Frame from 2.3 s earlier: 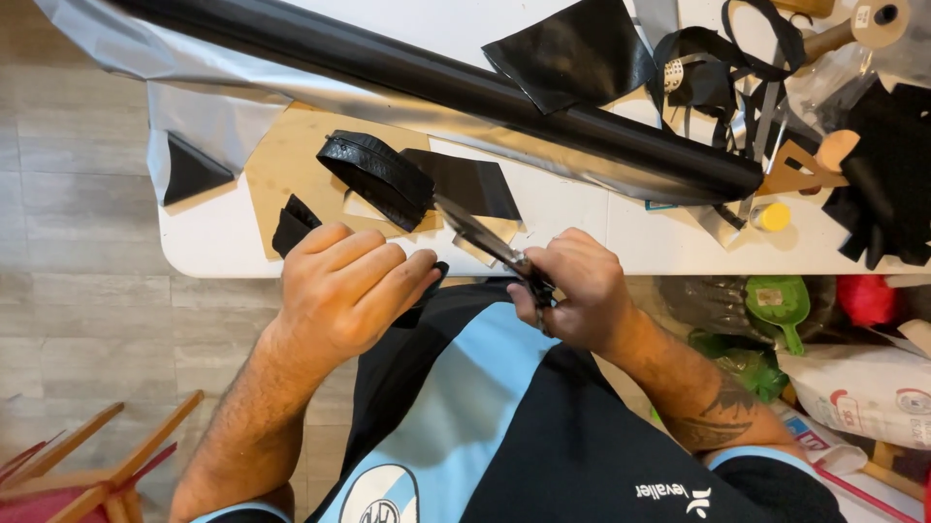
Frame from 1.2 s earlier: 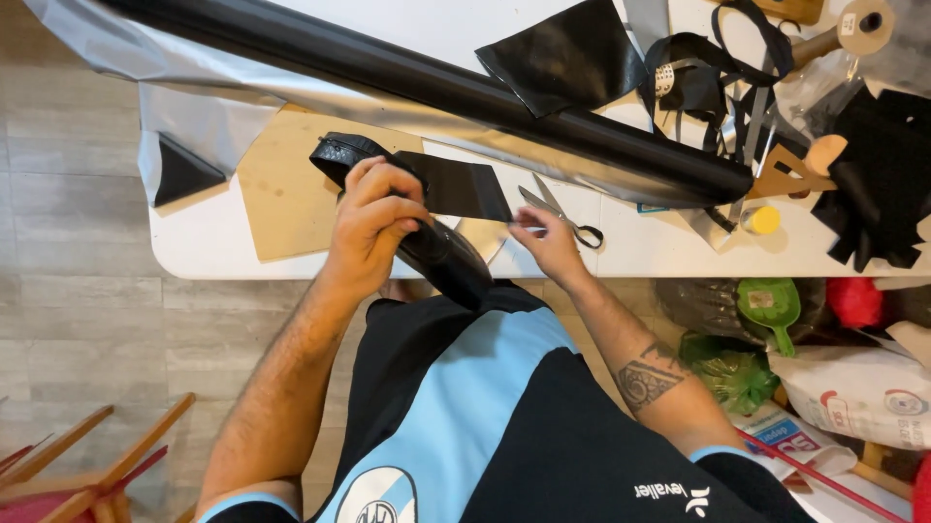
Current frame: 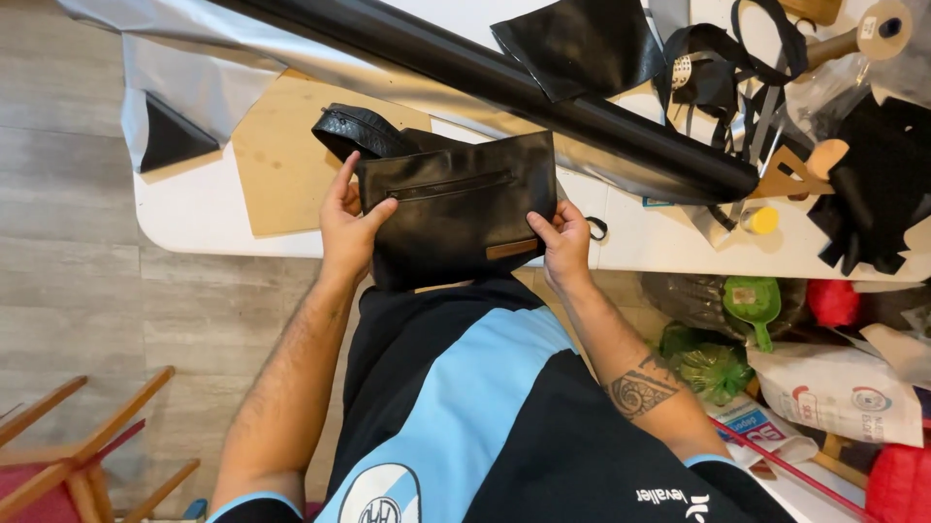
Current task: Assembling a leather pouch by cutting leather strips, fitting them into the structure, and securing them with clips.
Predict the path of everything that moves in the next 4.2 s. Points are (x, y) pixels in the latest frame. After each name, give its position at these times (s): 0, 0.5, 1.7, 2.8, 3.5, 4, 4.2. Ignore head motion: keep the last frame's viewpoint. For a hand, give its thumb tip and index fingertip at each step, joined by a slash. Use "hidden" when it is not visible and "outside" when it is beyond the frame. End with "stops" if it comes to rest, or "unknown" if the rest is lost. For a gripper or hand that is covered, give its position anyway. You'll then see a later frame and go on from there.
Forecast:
long black zippered leather strip: (356, 131) (356, 131) (258, 106) (477, 255) (456, 240) (482, 241) (494, 238)
left hand: (395, 202)/(355, 152) (383, 193)/(359, 156) (249, 129)/(250, 131) (378, 227)/(373, 220) (261, 180)/(266, 180) (363, 234)/(364, 220) (360, 237)/(360, 233)
right hand: (527, 213)/(540, 210) (532, 224)/(553, 214) (514, 254)/(514, 243) (487, 249)/(493, 255) (491, 231)/(492, 232) (509, 227)/(511, 230) (514, 219)/(513, 222)

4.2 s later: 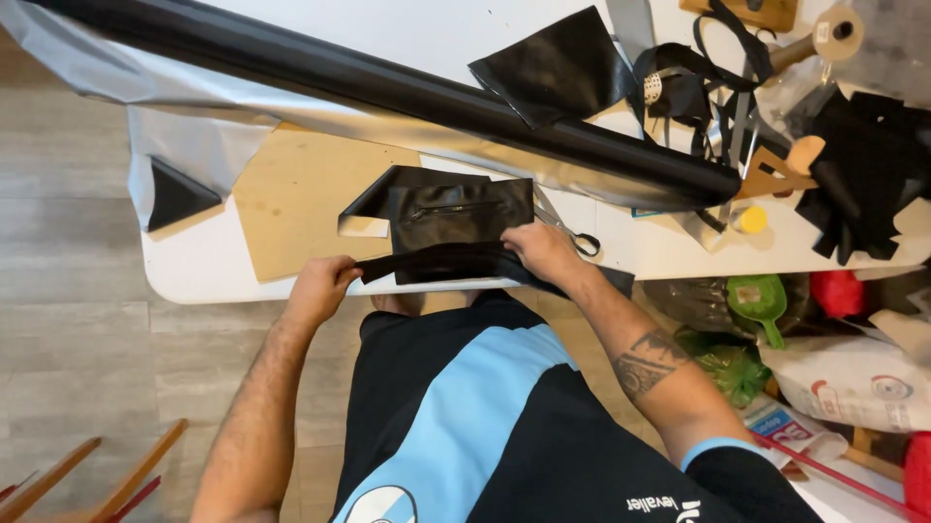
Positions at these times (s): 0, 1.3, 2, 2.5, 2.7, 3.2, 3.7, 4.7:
metal scissors: (570, 235) (568, 278) (333, 273) (476, 243) (574, 235) (598, 206) (600, 205) (605, 204)
long black zippered leather strip: (487, 261) (450, 196) stops
left hand: (359, 272)/(359, 268) (311, 248)/(314, 248) (308, 249)/(309, 250) (273, 292)/(241, 265) (317, 293)/(311, 281) (385, 320)/(376, 309) (366, 382)/(349, 373) (318, 336)/(302, 298)
right hand: (505, 241)/(504, 244) (560, 311)/(563, 296) (331, 282)/(345, 302) (478, 289)/(493, 256) (571, 272)/(590, 255) (587, 234)/(591, 217) (468, 236)/(461, 211) (398, 368)/(406, 351)

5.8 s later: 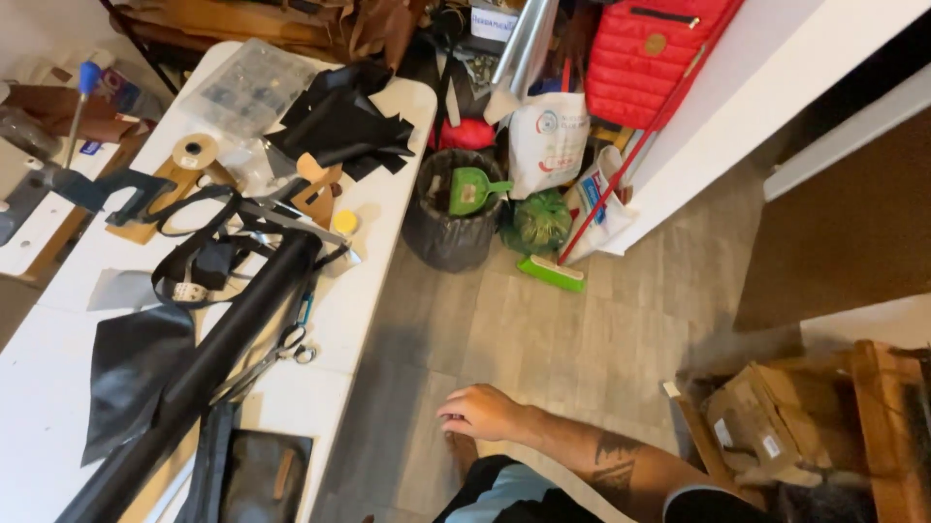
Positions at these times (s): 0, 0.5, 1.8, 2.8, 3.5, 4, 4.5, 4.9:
small clear glass jar: hidden outside (410, 15) outside outside outside outside outside
bunch of colorful sewing clips: hidden hidden (415, 14) (201, 476) outside outside stops
right hand: (440, 427)/(440, 421) (415, 225)/(407, 212) (422, 31)/(427, 19) (199, 502)/(135, 498) outside outside outside outside

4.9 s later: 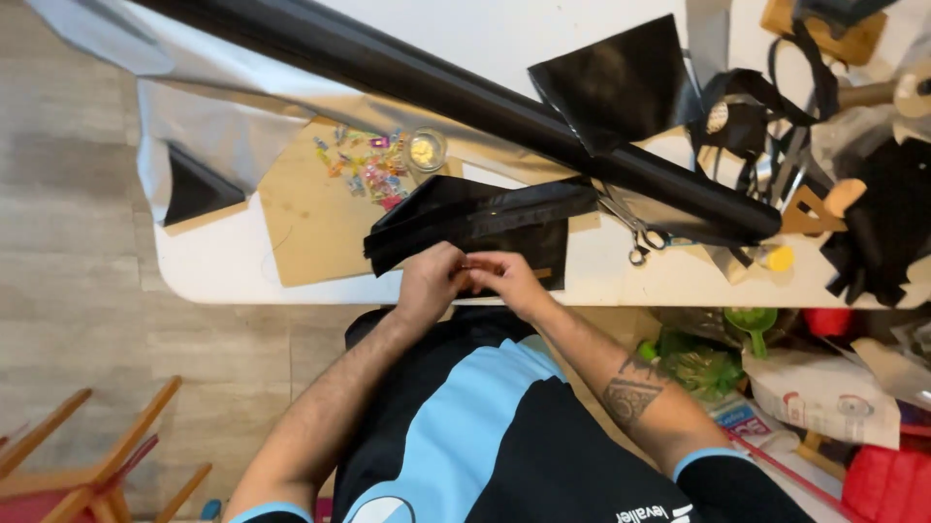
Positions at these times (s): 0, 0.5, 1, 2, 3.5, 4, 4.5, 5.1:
black leather pouch panel with tan label: (516, 250) (516, 250) (516, 250) (511, 269) (459, 320) (444, 311) stops
long black zippered leather strip: (483, 222) (488, 225) (493, 231) (506, 245) (452, 320) (433, 323) (436, 320) (441, 322)
purple sewing clip: (465, 266) (537, 274) (582, 255) (544, 222) (485, 299) (464, 293) (461, 291) (445, 304)
left hand: (471, 272)/(463, 264) (504, 251)/(507, 232) (488, 232)/(486, 233) (501, 230)/(497, 221) (449, 312)/(452, 301) (424, 317)/(428, 307) (427, 312)/(434, 301) (437, 311)/(440, 298)
right hand: (471, 274)/(466, 256) (536, 279)/(534, 273) (580, 263)/(577, 247) (543, 224)/(540, 219) (479, 309)/(479, 299) (465, 297)/(459, 288) (461, 293)/(459, 289) (446, 305)/(444, 292)

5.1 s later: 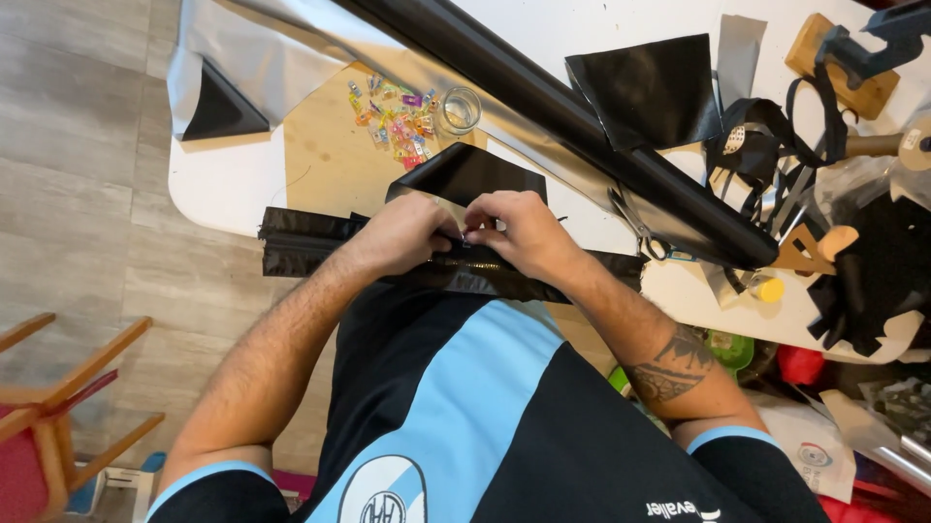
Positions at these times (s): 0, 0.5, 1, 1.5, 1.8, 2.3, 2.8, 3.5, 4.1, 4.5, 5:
black leather pouch panel with tan label: (458, 257) (464, 248) (396, 265) (246, 212) (203, 188) (222, 186) (279, 192) (314, 203) (331, 218) (314, 202) (327, 219)
long black zippered leather strip: (451, 266) (445, 258) (344, 275) (205, 240) (176, 212) (197, 206) (254, 209) (266, 222) (296, 226) (295, 218) (309, 233)
black trapezoid leather piece with pale flap: (473, 173) (473, 173) (473, 173) (473, 173) (473, 173) (487, 191) (432, 170) stops
purple sewing clip: (465, 237) (435, 228) hidden hidden hidden hidden hidden hidden hidden hidden hidden
left hand: (451, 250)/(456, 239) (441, 247)/(444, 225) (387, 256)/(371, 265) (265, 218)/(243, 230) (236, 192)/(214, 204) (252, 181)/(241, 195) (296, 186)/(294, 200) (323, 197)/(315, 215) (339, 235)/(341, 205) (345, 209)/(342, 209) (329, 204)/(329, 204)
right hand: (466, 238)/(467, 224) (488, 243)/(493, 236) (438, 208)/(439, 203) (417, 162)/(423, 161) (416, 166)/(423, 162) (429, 167)/(430, 158) (403, 300)/(383, 304) (347, 197)/(346, 192) (357, 214)/(371, 211) (381, 197)/(390, 198) (377, 193)/(374, 204)

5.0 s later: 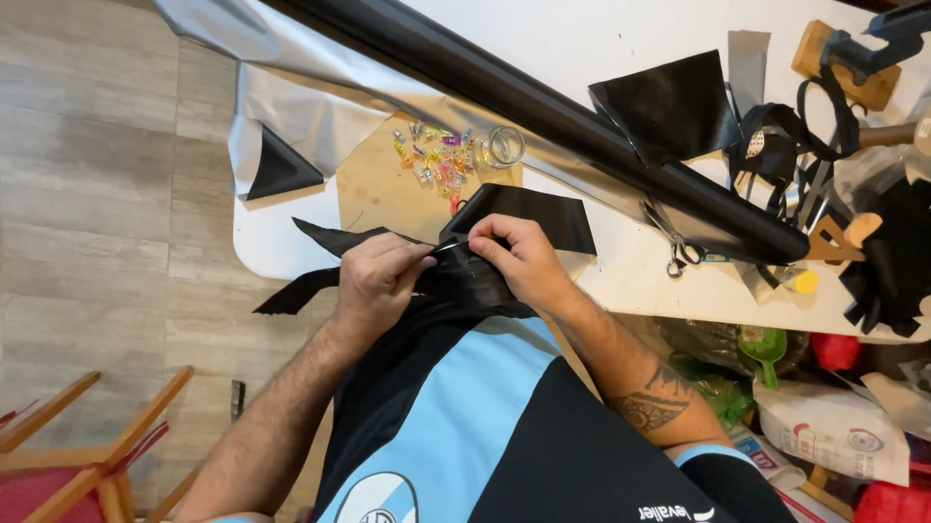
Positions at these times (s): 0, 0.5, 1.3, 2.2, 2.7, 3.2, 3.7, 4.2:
black leather pouch panel with tan label: (429, 264) (396, 244) (430, 266) (442, 272) (430, 260) (430, 260) (436, 268) (442, 274)
long black zippered leather strip: (415, 279) (418, 276) (437, 296) (447, 297) (437, 288) (439, 291) (443, 297) (450, 310)
purple sewing clip: hidden (330, 267) hidden hidden (365, 237) (365, 234) (371, 239) (372, 247)
left hand: (432, 252)/(431, 251) (422, 253)/(423, 251) (433, 277)/(434, 268) (445, 260)/(442, 265) (451, 266)/(446, 272) (457, 270)/(450, 274) (450, 273)/(448, 277) (437, 281)/(436, 285)
right hand: (471, 237)/(467, 247) (480, 268)/(485, 271) (458, 259)/(461, 253) (449, 256)/(453, 257) (473, 266)/(479, 273) (475, 279)/(481, 286) (457, 290)/(464, 288) (457, 300)/(468, 266)

